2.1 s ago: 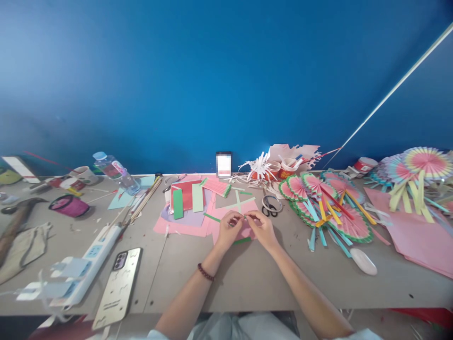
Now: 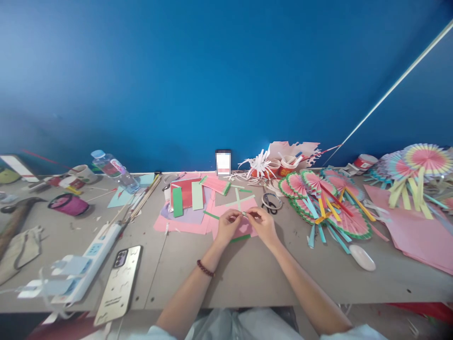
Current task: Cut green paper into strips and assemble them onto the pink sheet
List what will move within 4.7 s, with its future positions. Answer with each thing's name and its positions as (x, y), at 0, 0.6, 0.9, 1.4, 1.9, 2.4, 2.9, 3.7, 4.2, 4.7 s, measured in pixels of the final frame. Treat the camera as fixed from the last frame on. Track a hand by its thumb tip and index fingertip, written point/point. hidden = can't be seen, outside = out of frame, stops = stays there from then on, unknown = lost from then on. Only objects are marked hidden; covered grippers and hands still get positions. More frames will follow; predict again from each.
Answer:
green paper strip: (245, 213) (245, 214) (245, 215) (244, 211) (243, 210) (244, 211) (251, 219) (253, 233) stops
white tape backing strip: hidden (245, 215) (247, 216) (264, 208) (263, 167) (260, 163) hidden hidden hidden hidden
left hand: (243, 215)/(242, 217) (243, 216)/(244, 219) (244, 217)/(246, 220) (238, 210)/(238, 214) (237, 210)/(236, 215) (238, 211)/(238, 214) (244, 216)/(245, 218) (244, 244)/(248, 245) (245, 251)/(251, 241) (246, 250)/(251, 242)
right hand: (247, 214)/(246, 215) (247, 216)/(242, 217) (248, 216)/(244, 219) (268, 201)/(267, 205) (263, 166)/(261, 166) (263, 165)/(258, 161) (248, 213)/(249, 226) (256, 229)/(262, 231) stops

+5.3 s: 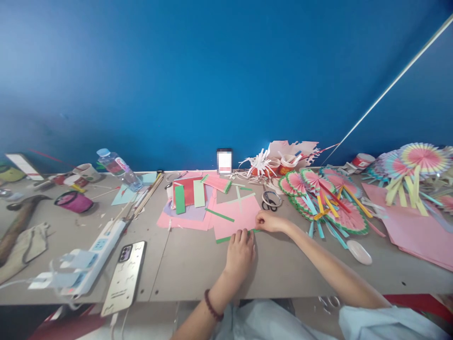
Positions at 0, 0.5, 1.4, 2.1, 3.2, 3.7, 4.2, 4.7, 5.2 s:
left hand: (249, 245)/(254, 233) (249, 245)/(253, 233) (251, 244)/(252, 230) (250, 244)/(252, 229) (261, 245)/(261, 230) (262, 247)/(262, 229) (259, 246)/(262, 231) (255, 244)/(258, 238) (238, 211)/(237, 215)
right hand: (257, 228)/(259, 230) (257, 227)/(260, 230) (259, 228)/(262, 230) (261, 227)/(265, 230) (262, 228)/(265, 230) (273, 217)/(270, 219) (270, 239)/(261, 231) (269, 233)/(262, 231) (247, 192)/(244, 187)

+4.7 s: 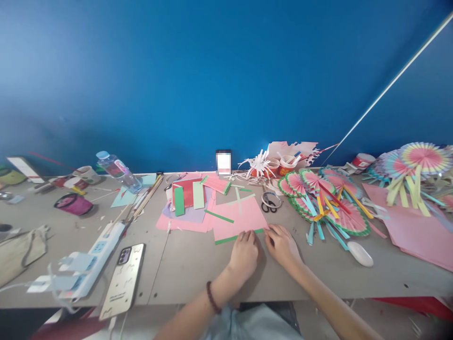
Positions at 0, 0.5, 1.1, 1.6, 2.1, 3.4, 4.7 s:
green paper strip: (245, 190) (245, 190) (243, 190) (242, 210) (256, 221) (268, 229) (266, 229)
left hand: (255, 246)/(258, 240) (237, 212)/(236, 217) (238, 213)/(239, 217) (242, 211)/(242, 213) (256, 222)/(252, 228) (263, 244)/(265, 243) (262, 241)/(262, 243)
right hand: (268, 234)/(262, 233) (247, 193)/(243, 189) (243, 190)/(241, 192) (243, 205)/(244, 207) (256, 219)/(256, 217) (269, 228)/(271, 229) (267, 228)/(270, 230)

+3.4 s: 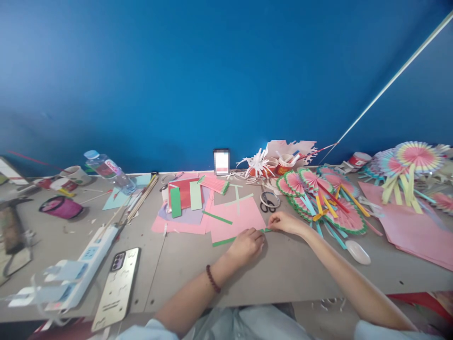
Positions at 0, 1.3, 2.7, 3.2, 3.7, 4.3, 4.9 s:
green paper strip: (267, 230) (265, 230) (267, 229) (268, 228) (268, 229) (269, 229) (269, 216)
left hand: (262, 244)/(264, 244) (261, 242)/(261, 243) (265, 246)/(268, 234) (267, 248)/(267, 235) (267, 248)/(267, 232) (268, 248)/(268, 235) (261, 242)/(265, 239)
right hand: (267, 228)/(270, 229) (266, 228)/(269, 230) (270, 228)/(270, 227) (270, 228)/(269, 228) (270, 228)/(269, 229) (274, 229)/(270, 232) (271, 216)/(269, 215)

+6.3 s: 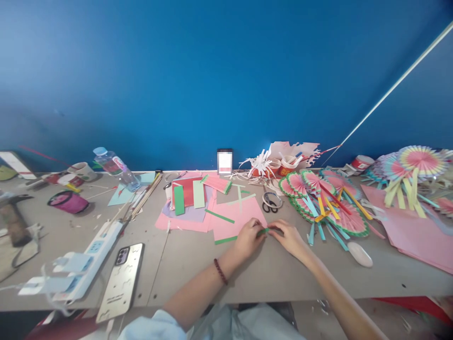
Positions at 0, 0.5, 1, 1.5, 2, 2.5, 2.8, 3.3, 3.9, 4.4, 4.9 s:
white tape roll: (273, 199) (273, 199) (273, 199) (273, 199) (273, 199) (273, 199) (271, 199) (249, 195) (248, 199) stops
left hand: (264, 235)/(266, 233) (263, 236)/(266, 235) (266, 229)/(267, 232) (262, 225)/(259, 226) (262, 226)/(256, 225) (261, 226)/(257, 226) (257, 222)/(257, 221) (247, 215)/(242, 200) (244, 217)/(247, 202) (245, 215)/(249, 210) (246, 215)/(249, 215)
right hand: (270, 228)/(267, 229) (269, 228)/(270, 232) (270, 227)/(270, 230) (266, 225)/(260, 227) (264, 227)/(260, 227) (264, 207)/(259, 204) (273, 206)/(270, 206) (254, 205)/(252, 205) (250, 209)/(247, 207) stops

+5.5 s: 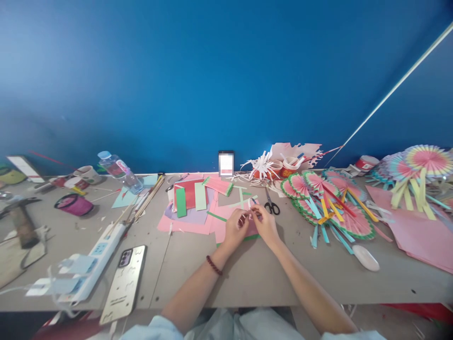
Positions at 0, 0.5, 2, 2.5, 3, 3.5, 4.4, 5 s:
left hand: (248, 216)/(250, 215) (241, 209)/(237, 205) (246, 212)/(246, 209) (247, 213)/(246, 209) (245, 211)/(243, 207) (247, 212)/(245, 214) (244, 210)/(242, 213) (247, 213)/(245, 215)

